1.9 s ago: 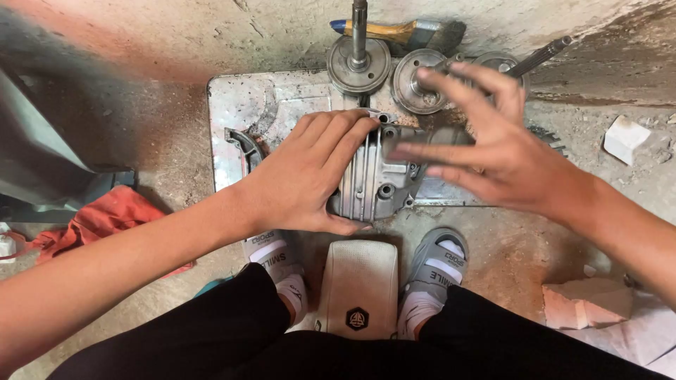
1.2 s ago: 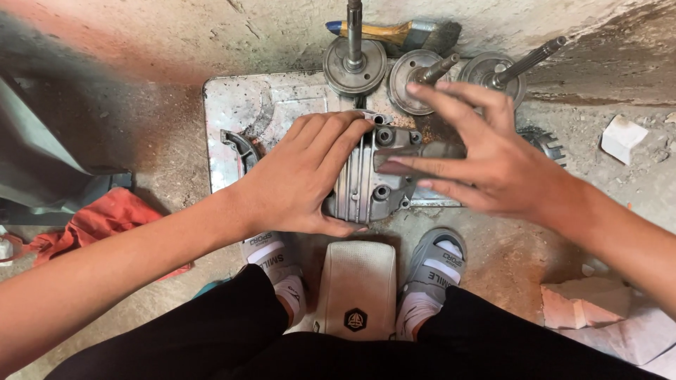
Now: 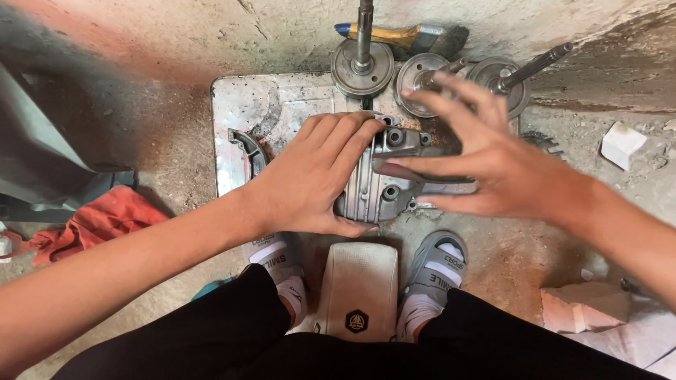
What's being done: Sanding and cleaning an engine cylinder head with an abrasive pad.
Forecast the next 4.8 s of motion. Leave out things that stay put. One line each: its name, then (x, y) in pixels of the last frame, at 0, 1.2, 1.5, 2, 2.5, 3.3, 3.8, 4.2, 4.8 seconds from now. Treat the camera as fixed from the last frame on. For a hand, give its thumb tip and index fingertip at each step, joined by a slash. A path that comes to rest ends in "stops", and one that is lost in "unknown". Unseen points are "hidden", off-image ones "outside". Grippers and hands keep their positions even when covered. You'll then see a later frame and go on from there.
folded grey abrasive pad: (407, 167) (398, 186) (408, 186) (396, 183) (391, 185) (415, 169) (395, 185) (397, 178) (401, 182)
right hand: (427, 208)/(395, 178) (412, 228)/(382, 187) (421, 221)/(395, 189) (404, 233)/(378, 186) (400, 226)/(373, 183) (430, 207)/(397, 174) (414, 230)/(384, 187) (409, 225)/(383, 179) (406, 224)/(391, 176)

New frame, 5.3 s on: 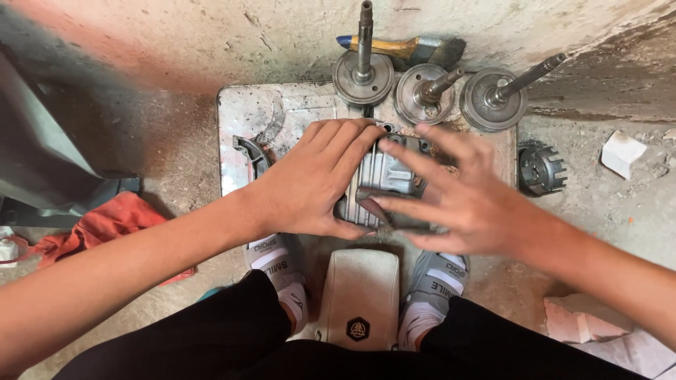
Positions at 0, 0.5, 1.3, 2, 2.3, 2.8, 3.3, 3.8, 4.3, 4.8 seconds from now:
folded grey abrasive pad: (389, 206) (409, 170) (399, 197) (392, 206) (397, 202) (385, 211) (418, 156) (391, 164) (398, 243) (448, 142)
left hand: (367, 232)/(373, 126) (364, 233)/(374, 126) (367, 232)/(373, 126) (365, 229)/(371, 125) (364, 231)/(372, 125) (362, 229)/(374, 126) (347, 234)/(357, 105) (342, 233)/(346, 117) (345, 230)/(353, 122) (361, 239)/(360, 120)
right hand: (402, 234)/(379, 203) (418, 214)/(401, 169) (404, 226)/(378, 187) (399, 243)/(375, 204) (401, 238)/(375, 192) (405, 234)/(376, 215) (441, 181)/(433, 158) (419, 191)/(401, 158) (425, 282)/(402, 258) (457, 171)/(451, 152)

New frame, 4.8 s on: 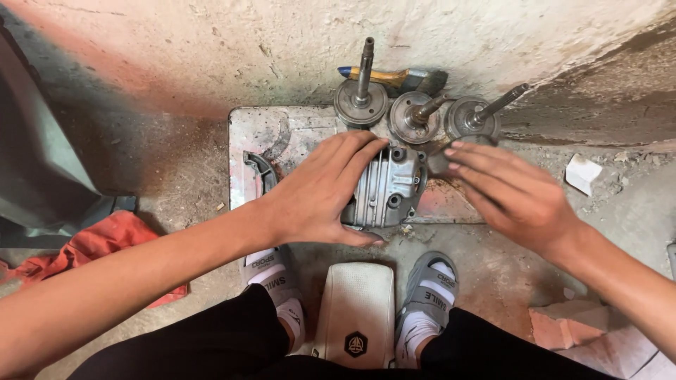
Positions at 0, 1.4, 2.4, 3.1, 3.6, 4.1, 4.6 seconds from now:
folded grey abrasive pad: (452, 158) (409, 171) (413, 196) (426, 165) (423, 160) (426, 155) (425, 154)
left hand: (377, 242)/(379, 138) (360, 239)/(382, 146) (370, 244)/(387, 149) (378, 243)/(379, 135) (410, 252)/(383, 135) (390, 243)/(376, 147) (396, 239)/(387, 136)
right hand: (460, 183)/(456, 166) (426, 188)/(418, 175) (433, 203)/(414, 207) (434, 206)/(421, 170) (438, 199)/(428, 167) (441, 189)/(434, 157) (434, 176)/(425, 160)

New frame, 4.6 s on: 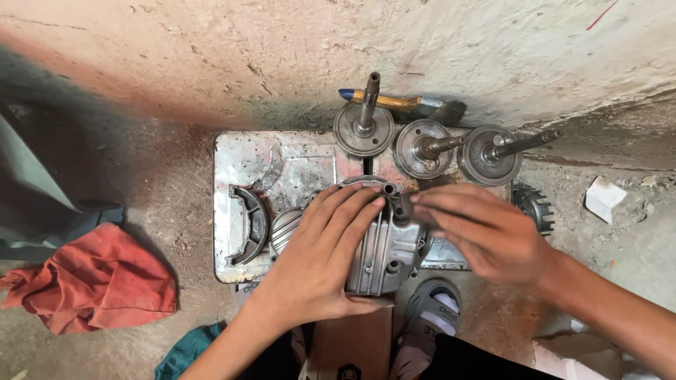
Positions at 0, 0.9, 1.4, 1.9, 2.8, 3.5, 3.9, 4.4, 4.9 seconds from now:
folded grey abrasive pad: (420, 208) (394, 242) (398, 233) (414, 221) (407, 240) (409, 208) (403, 233) (402, 240) (379, 272)
right hand: (430, 231)/(420, 217) (420, 255)/(396, 251) (419, 252)/(400, 236) (434, 240)/(411, 233) (400, 290)/(395, 247) (419, 254)/(408, 213) (412, 256)/(400, 238) (404, 283)/(392, 249) (408, 312)/(380, 286)

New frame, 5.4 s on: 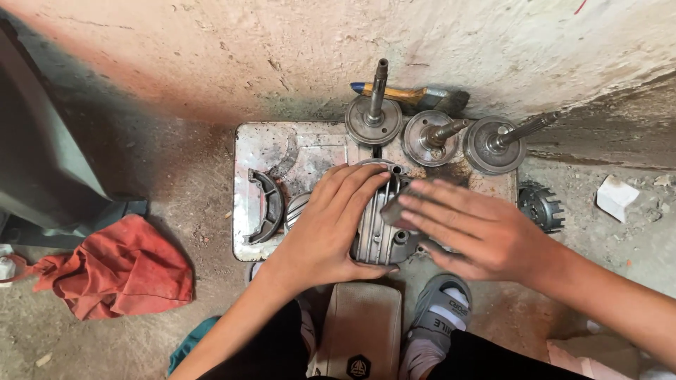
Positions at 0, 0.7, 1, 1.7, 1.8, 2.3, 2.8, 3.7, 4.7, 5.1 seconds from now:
folded grey abrasive pad: (404, 211) (407, 214) (414, 203) (413, 195) (410, 205) (393, 221) (395, 189) (388, 181) (384, 243) (387, 242)
left hand: (393, 272)/(384, 172) (395, 294)/(384, 171) (396, 279)/(385, 171) (396, 275)/(384, 171) (396, 274)/(384, 172) (397, 274)/(385, 170) (397, 273)/(367, 158) (396, 280)/(363, 163) (388, 273)/(376, 176) (388, 271)/(376, 179)
right hand: (426, 244)/(406, 213) (436, 240)/(414, 220) (435, 226)/(418, 208) (430, 228)/(419, 194) (424, 234)/(411, 211) (415, 260)/(393, 227) (401, 235)/(391, 192) (394, 235)/(386, 177) (408, 257)/(389, 249) (418, 280)/(395, 244)

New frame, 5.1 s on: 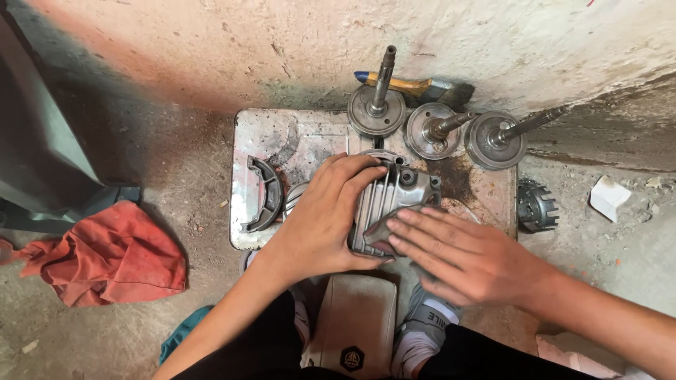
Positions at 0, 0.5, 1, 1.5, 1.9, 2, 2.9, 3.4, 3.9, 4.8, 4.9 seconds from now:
folded grey abrasive pad: (388, 232) (399, 218) (406, 200) (400, 210) (399, 209) (399, 208) (427, 198) (426, 192) (401, 215) (415, 191) (419, 198)
right hand: (418, 271)/(396, 234) (422, 263)/(408, 227) (429, 244)/(415, 202) (433, 254)/(408, 212) (428, 263)/(406, 210) (431, 282)/(407, 209) (624, 145)/(437, 173) (645, 122)/(438, 160) (434, 275)/(415, 217) (431, 242)/(418, 204) (436, 244)/(423, 213)

